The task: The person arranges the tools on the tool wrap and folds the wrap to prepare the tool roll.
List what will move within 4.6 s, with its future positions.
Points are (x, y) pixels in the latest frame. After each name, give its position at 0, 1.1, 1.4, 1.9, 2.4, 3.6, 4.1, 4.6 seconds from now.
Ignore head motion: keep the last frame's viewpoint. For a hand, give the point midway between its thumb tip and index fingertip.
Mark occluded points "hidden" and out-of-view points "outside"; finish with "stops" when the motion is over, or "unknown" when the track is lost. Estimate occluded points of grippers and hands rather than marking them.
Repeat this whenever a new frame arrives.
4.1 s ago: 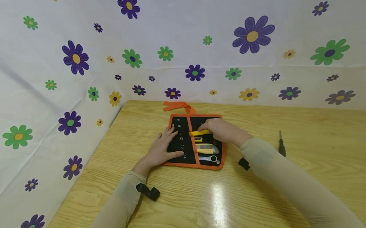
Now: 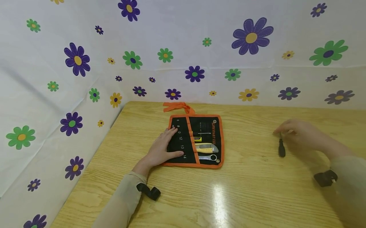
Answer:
black-handled screwdriver: (281, 146) (248, 131) (227, 126) (204, 124) (199, 126) (195, 127) (200, 128) (200, 128)
right hand: (279, 134) (258, 132) (237, 126) (214, 122) (210, 124) (197, 126) (204, 135) (214, 156)

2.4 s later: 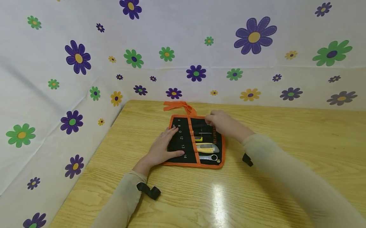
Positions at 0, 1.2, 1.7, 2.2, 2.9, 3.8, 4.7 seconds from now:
black tool wrap with orange trim: (195, 141) (195, 141) (195, 141) (195, 141) (195, 140) (196, 135) (197, 134)
right hand: (211, 124) (198, 126) (205, 135) (215, 156) (214, 159) (216, 147) (213, 146)

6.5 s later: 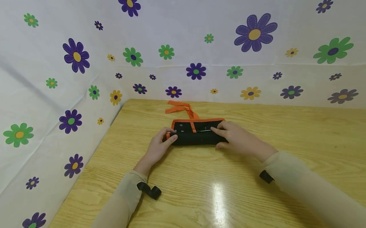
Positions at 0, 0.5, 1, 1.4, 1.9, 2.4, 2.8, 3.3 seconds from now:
right hand: (213, 137) (212, 137) (213, 132) (214, 132) (212, 129) (212, 131) (216, 127) (237, 128)

